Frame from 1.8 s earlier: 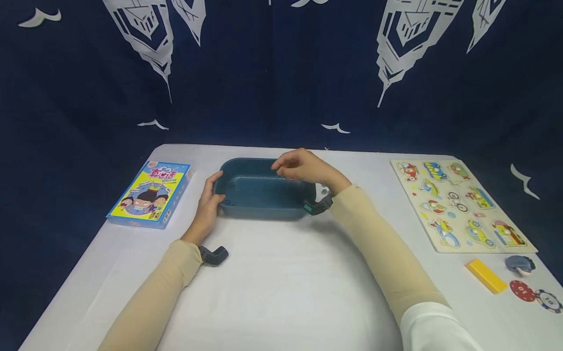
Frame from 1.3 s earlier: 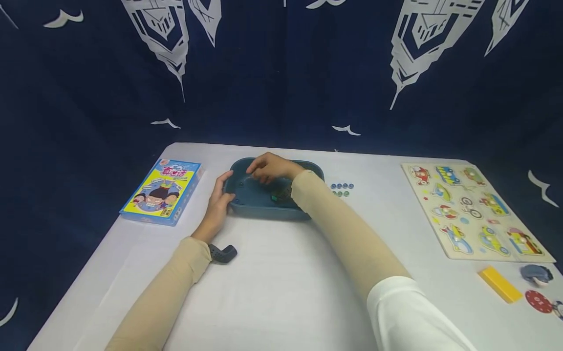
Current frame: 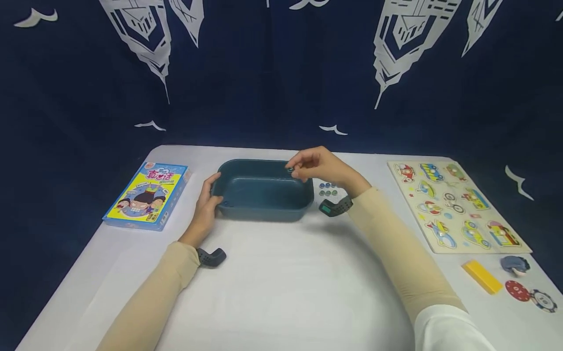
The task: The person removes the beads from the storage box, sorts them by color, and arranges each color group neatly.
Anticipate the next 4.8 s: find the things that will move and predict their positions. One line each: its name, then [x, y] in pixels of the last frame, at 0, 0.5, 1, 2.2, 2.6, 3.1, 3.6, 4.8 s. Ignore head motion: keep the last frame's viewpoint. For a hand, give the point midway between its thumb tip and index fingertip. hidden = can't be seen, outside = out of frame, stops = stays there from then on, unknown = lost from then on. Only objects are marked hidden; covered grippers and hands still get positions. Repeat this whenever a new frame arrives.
blue glass bead: [290, 170] [347, 173] [346, 183] stops
blue glass bead: hidden hidden [227, 202] [227, 202] [227, 202] [225, 202] [223, 202] [293, 170]
right hand: [297, 172] [353, 176] [354, 184] [338, 167] [284, 177] [240, 194] [235, 203] [295, 173]

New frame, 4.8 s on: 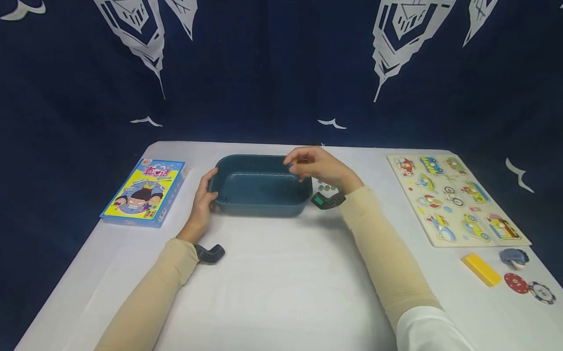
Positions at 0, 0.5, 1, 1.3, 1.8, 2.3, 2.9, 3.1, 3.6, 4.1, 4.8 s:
blue glass bead: [291, 166] [349, 165] [351, 177] stops
blue glass bead: hidden hidden hidden hidden hidden hidden hidden hidden [232, 201] [238, 193] [316, 167]
right hand: [293, 168] [353, 165] [359, 178] [357, 179] [350, 159] [276, 176] [233, 203] [237, 203] [242, 205] [244, 198] [322, 168]

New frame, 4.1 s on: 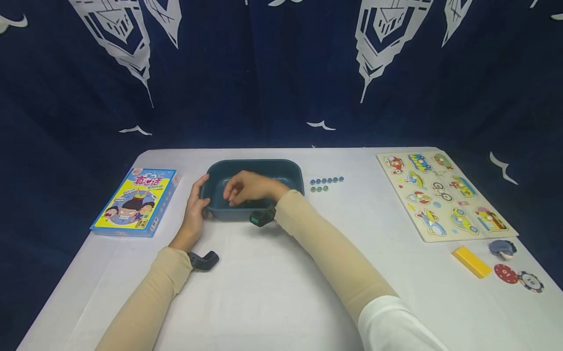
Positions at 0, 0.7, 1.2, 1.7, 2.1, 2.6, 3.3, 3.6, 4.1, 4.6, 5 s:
blue glass bead: [229, 198] [305, 169] [350, 166] [348, 177] stops
green glass bead: hidden hidden hidden hidden hidden hidden hidden hidden [249, 207] [260, 190] [306, 177]
right hand: [235, 202] [312, 169] [356, 168] [355, 178] [354, 178] [341, 163] [266, 193] [255, 207] [259, 211] [266, 190] [314, 178]

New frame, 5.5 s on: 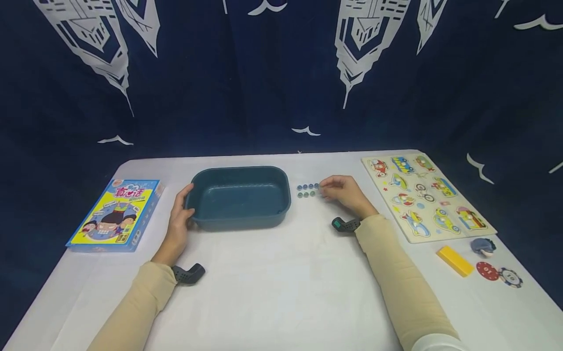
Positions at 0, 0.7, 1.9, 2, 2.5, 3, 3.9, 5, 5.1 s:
blue glass bead: hidden hidden hidden hidden [228, 212] [286, 183] [339, 185] stops
right hand: [327, 189] [325, 184] [234, 221] [234, 222] [236, 215] [293, 185] [347, 184] [260, 204] [253, 212]

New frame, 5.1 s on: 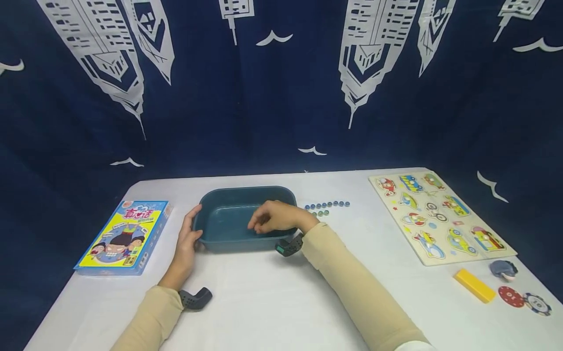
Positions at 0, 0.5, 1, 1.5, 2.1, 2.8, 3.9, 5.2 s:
green glass bead: hidden [245, 237] [269, 216] [320, 206] [334, 210] hidden [333, 211] [333, 211]
right hand: [260, 231] [257, 240] [274, 218] [328, 204] [341, 210] [319, 194] [251, 240] [347, 205]

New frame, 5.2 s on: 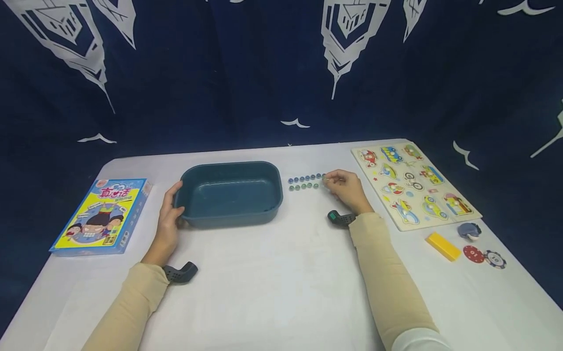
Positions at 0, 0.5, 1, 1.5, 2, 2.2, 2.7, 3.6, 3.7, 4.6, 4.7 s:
green glass bead: hidden hidden hidden hidden hidden hidden [238, 210] [326, 175] [330, 177] [327, 183] [327, 183]
right hand: [330, 180] [327, 184] [327, 176] [269, 187] [252, 210] [250, 213] [247, 211] [332, 174] [335, 176] [333, 182] [334, 182]

